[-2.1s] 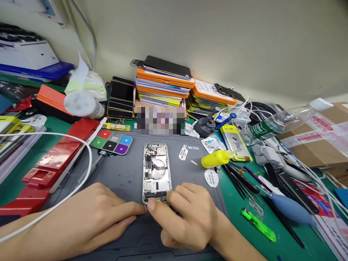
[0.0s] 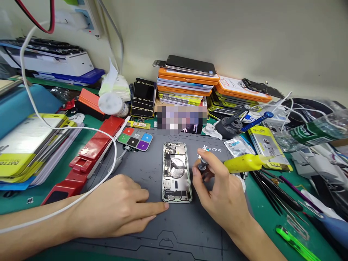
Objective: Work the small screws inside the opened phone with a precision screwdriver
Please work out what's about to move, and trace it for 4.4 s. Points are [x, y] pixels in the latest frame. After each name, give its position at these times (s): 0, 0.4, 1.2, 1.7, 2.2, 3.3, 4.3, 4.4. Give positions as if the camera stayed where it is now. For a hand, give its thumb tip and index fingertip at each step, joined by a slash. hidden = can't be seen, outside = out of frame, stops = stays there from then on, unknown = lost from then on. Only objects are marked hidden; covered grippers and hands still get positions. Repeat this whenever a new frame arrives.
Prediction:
gray precision screwdriver: [202, 165] [224, 170] [194, 182] [182, 187] [189, 180] [182, 191] [211, 170] [211, 169]
left hand: [151, 213]/[169, 204] [151, 208]/[168, 200] [151, 199]/[158, 197] [151, 194]/[157, 195] [150, 193]/[158, 194] [151, 194]/[161, 199] [150, 194]/[169, 185] [150, 195]/[169, 186]
right hand: [197, 168]/[199, 150] [205, 173]/[227, 151] [184, 185]/[195, 163] [174, 190]/[177, 170] [182, 184]/[183, 161] [192, 197]/[181, 172] [214, 173]/[227, 150] [215, 171]/[226, 148]

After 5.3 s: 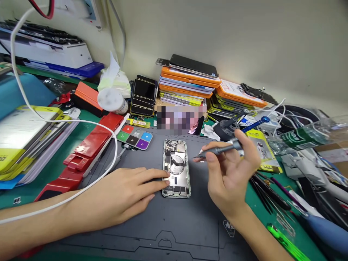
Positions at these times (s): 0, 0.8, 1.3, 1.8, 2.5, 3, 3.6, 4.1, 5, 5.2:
gray precision screwdriver: [219, 150] [194, 133] [194, 134] [188, 133] [189, 134] [189, 136] [191, 137] [191, 136] [197, 138] [197, 138]
left hand: [147, 191]/[170, 186] [154, 181]/[171, 182] [153, 180]/[170, 182] [153, 190]/[170, 185] [150, 192]/[171, 186] [152, 193]/[171, 185] [152, 194]/[173, 185] [151, 193]/[173, 184] [147, 192]/[170, 192] [146, 192]/[169, 193]
right hand: [207, 153]/[234, 130] [188, 141]/[197, 118] [188, 142]/[196, 119] [194, 137]/[189, 118] [193, 139]/[192, 116] [189, 141]/[191, 120] [190, 141]/[193, 119] [191, 141]/[192, 120] [197, 145]/[198, 124] [195, 143]/[197, 124]

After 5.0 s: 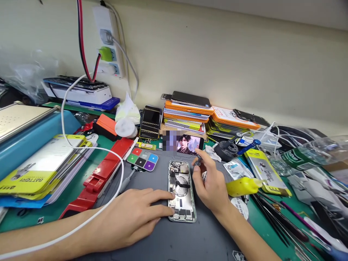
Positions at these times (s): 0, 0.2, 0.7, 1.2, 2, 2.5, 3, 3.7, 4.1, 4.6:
gray precision screwdriver: [197, 161] [197, 161] [197, 160] [197, 160] [196, 180] [202, 179] [202, 172] [198, 186] [192, 204] [188, 203]
left hand: [153, 215]/[175, 215] [152, 215]/[174, 217] [152, 215]/[174, 216] [153, 213]/[173, 213] [156, 214]/[170, 215] [164, 221]/[167, 212] [166, 216]/[163, 209] [171, 208]/[172, 211] [165, 192]/[165, 197] [162, 197]/[159, 203]
right hand: [197, 166]/[196, 149] [196, 165]/[195, 148] [193, 164]/[194, 147] [193, 164]/[193, 148] [183, 180]/[185, 169] [189, 179]/[191, 165] [188, 171]/[192, 157] [195, 194]/[200, 168] [191, 215]/[192, 188] [189, 212]/[188, 185]

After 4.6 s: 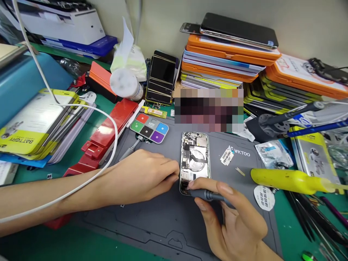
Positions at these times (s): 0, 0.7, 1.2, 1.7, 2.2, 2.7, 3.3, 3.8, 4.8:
gray precision screwdriver: [208, 195] [201, 201] [207, 203] [215, 211] [215, 202] [205, 196] [207, 193] [205, 194] [214, 195]
left hand: [173, 175]/[168, 180] [174, 175]/[169, 182] [176, 187]/[176, 187] [179, 194]/[179, 195] [178, 181]/[180, 187] [175, 177]/[178, 183] [176, 182]/[182, 183] [175, 181]/[179, 184] [179, 190]/[177, 191]
right hand: [204, 198]/[216, 181] [202, 199]/[192, 201] [196, 216]/[191, 206] [199, 214]/[195, 194] [210, 206]/[231, 193] [208, 202]/[212, 183] [207, 197]/[219, 175] [204, 199]/[211, 183] [210, 196]/[229, 175]

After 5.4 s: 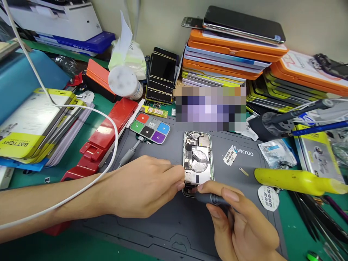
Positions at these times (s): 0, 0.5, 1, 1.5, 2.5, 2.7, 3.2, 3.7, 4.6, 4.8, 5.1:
gray precision screwdriver: [212, 199] [213, 206] [223, 203] [228, 199] [216, 189] [215, 188] [212, 190] [209, 192] [237, 184] [228, 182] [223, 177]
left hand: [179, 179]/[169, 190] [180, 187]/[176, 193] [183, 186]/[187, 193] [181, 190]/[182, 194] [178, 185]/[170, 194] [180, 186]/[171, 194] [175, 187]/[174, 197] [181, 183]/[177, 187] [180, 184]/[183, 190] [177, 177]/[177, 185] [177, 178]/[168, 190]
right hand: [215, 201]/[216, 186] [213, 214]/[207, 206] [218, 203]/[242, 190] [222, 202]/[253, 184] [208, 190]/[232, 174] [208, 192]/[232, 176] [199, 189]/[190, 179] [212, 207]/[199, 194] [224, 187]/[269, 172] [216, 183]/[246, 164] [213, 180]/[232, 160]

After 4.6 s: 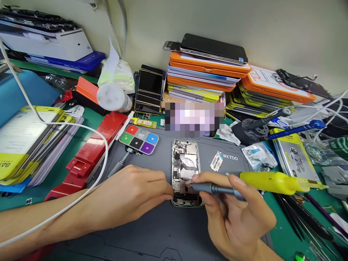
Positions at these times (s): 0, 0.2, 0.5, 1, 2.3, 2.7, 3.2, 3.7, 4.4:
gray precision screwdriver: [214, 188] [207, 188] [204, 183] [203, 179] [209, 173] [207, 175] [198, 178] [186, 181] [198, 190]
left hand: [167, 193]/[171, 199] [164, 187]/[165, 195] [164, 187]/[156, 200] [165, 190]/[157, 202] [167, 183]/[168, 188] [168, 185]/[165, 190] [165, 180]/[163, 187] [162, 173]/[158, 186] [166, 182]/[170, 187]
right hand: [207, 193]/[232, 176] [201, 189]/[216, 170] [198, 186]/[207, 167] [199, 185]/[211, 166] [209, 179]/[226, 152] [202, 180]/[215, 157] [194, 182]/[194, 168] [196, 192]/[183, 172] [196, 195]/[211, 180]

